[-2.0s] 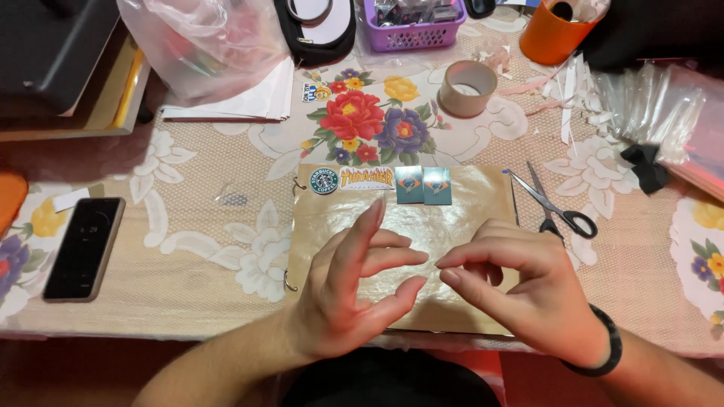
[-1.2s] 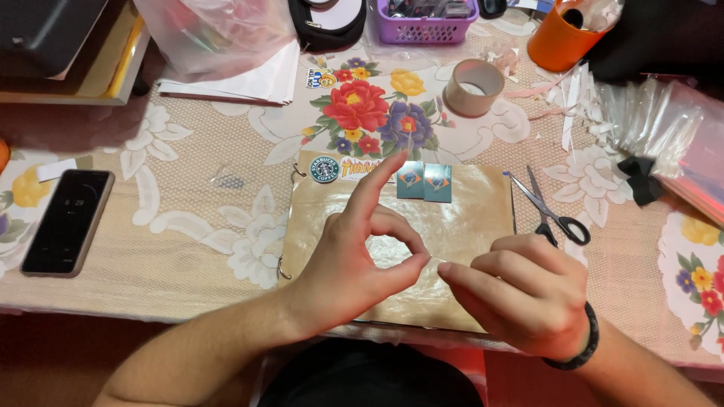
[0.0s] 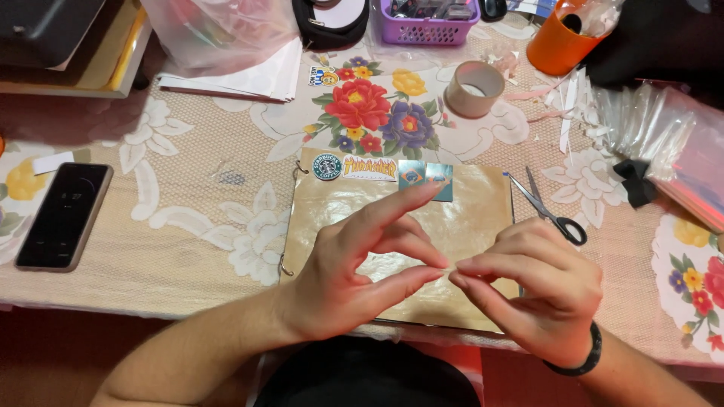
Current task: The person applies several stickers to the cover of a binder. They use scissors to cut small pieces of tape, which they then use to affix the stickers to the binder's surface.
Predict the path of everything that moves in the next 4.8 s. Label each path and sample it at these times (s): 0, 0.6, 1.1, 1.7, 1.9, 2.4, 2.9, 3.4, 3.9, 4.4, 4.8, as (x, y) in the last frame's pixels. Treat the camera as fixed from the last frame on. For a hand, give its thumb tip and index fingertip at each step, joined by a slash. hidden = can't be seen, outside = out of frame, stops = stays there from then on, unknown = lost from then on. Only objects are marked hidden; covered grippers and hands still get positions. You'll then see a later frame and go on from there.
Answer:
black-handled scissors: (541, 210) (541, 210) (542, 212) (546, 230) (454, 292) (434, 282) (465, 263) (532, 216) stops
cartoon "¡Así, no!" sticker: (324, 77) (324, 77) (324, 77) (324, 77) (324, 77) (324, 77) (324, 77) (324, 77) (317, 75) (311, 72) (306, 126)
small piece of clear tape: (449, 270) (432, 244) (399, 247) (407, 240) (424, 242) (426, 246) (410, 233) hidden hidden hidden hidden
left hand: (442, 275)/(429, 185) (427, 246)/(397, 167) (392, 249)/(363, 183) (399, 242)/(375, 182) (413, 246)/(378, 171) (418, 247)/(385, 174) (402, 234)/(371, 172) (291, 133)/(257, 96) (278, 134)/(256, 100) (279, 133)/(254, 96) (308, 140)/(273, 109)
right hand: (453, 274)/(462, 266) (519, 244)/(539, 190) (553, 245)/(555, 218) (527, 258)/(535, 227) (424, 339)/(443, 301) (410, 292)/(425, 292) (443, 273)/(450, 267) (534, 245)/(545, 216) (318, 79)/(331, 65) (312, 87)/(325, 73) (333, 116)/(323, 122)

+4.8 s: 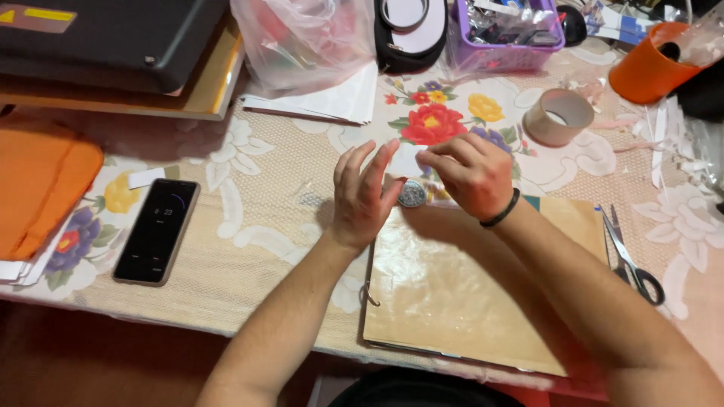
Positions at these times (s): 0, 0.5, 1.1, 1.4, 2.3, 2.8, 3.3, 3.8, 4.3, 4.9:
cartoon "¡Así, no!" sticker: (407, 161) (440, 199) (450, 195) (613, 134) (565, 217) (562, 218) (576, 212) stops
left hand: (403, 173)/(384, 145) (425, 200)/(422, 190) (405, 195)/(401, 164) (444, 225)/(414, 152) (444, 279)/(449, 176) (448, 280)/(449, 177) (515, 284)/(535, 200) (504, 278)/(518, 198) (517, 248)/(524, 200) (510, 266)/(517, 213)
right hand: (437, 152)/(423, 156) (451, 183)/(447, 193) (457, 191)/(447, 195) (611, 142)/(619, 137) (558, 214)/(559, 190) (561, 206)/(569, 196) (539, 243)/(538, 225) (537, 244)/(538, 227) (538, 246)/(547, 220) (626, 232)/(635, 223)

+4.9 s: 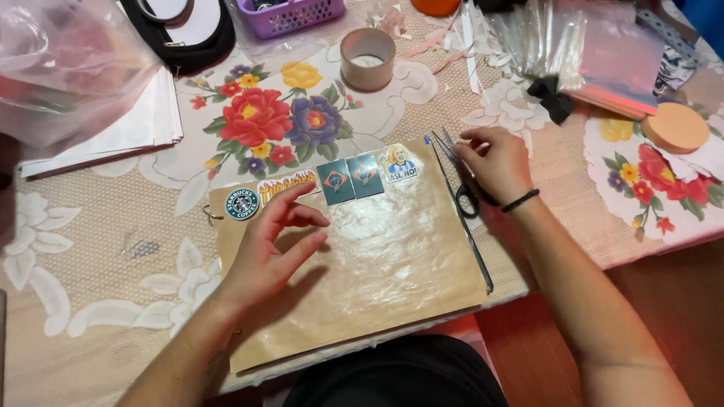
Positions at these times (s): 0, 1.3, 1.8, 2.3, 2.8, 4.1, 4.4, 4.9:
green Brazil flag sticker: (336, 181) (335, 224) (336, 247) (336, 254) (288, 239) (232, 224) (271, 233) (306, 273)
left hand: (324, 240)/(317, 185) (319, 237)/(286, 183) (314, 278)/(253, 230) (325, 285)/(261, 243) (269, 265)/(197, 229) (217, 233)/(157, 211) (241, 274)/(165, 231) (285, 318)/(214, 259)
right hand: (458, 149)/(463, 137) (348, 231)/(348, 220) (339, 305)/(362, 273) (342, 260)/(390, 200) (392, 197)/(423, 150) (346, 67)/(348, 11) (283, 342)/(294, 258) (287, 346)/(293, 305)

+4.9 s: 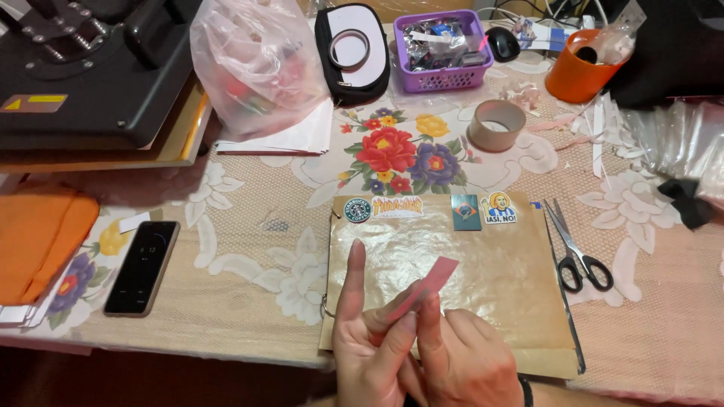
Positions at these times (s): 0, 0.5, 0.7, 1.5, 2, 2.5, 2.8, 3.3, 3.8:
green Brazil flag sticker: (424, 287) (430, 288) (433, 301) (436, 292) (438, 283) (439, 286) (434, 288) (444, 282) (451, 221)
left hand: (414, 314)/(358, 250) (417, 316)/(373, 250) (422, 323)/(367, 254) (426, 301)/(362, 240) (427, 305)/(368, 248) (434, 305)/(364, 246) (424, 295)/(365, 241) (421, 325)/(377, 292) (421, 250)/(391, 183)
right hand: (398, 341)/(435, 301) (442, 392)/(454, 313) (429, 386)/(447, 308) outside/(446, 302) (421, 396)/(447, 293) (423, 389)/(446, 295) (607, 320)/(522, 272) (483, 291)/(469, 284) (463, 202)/(459, 202)

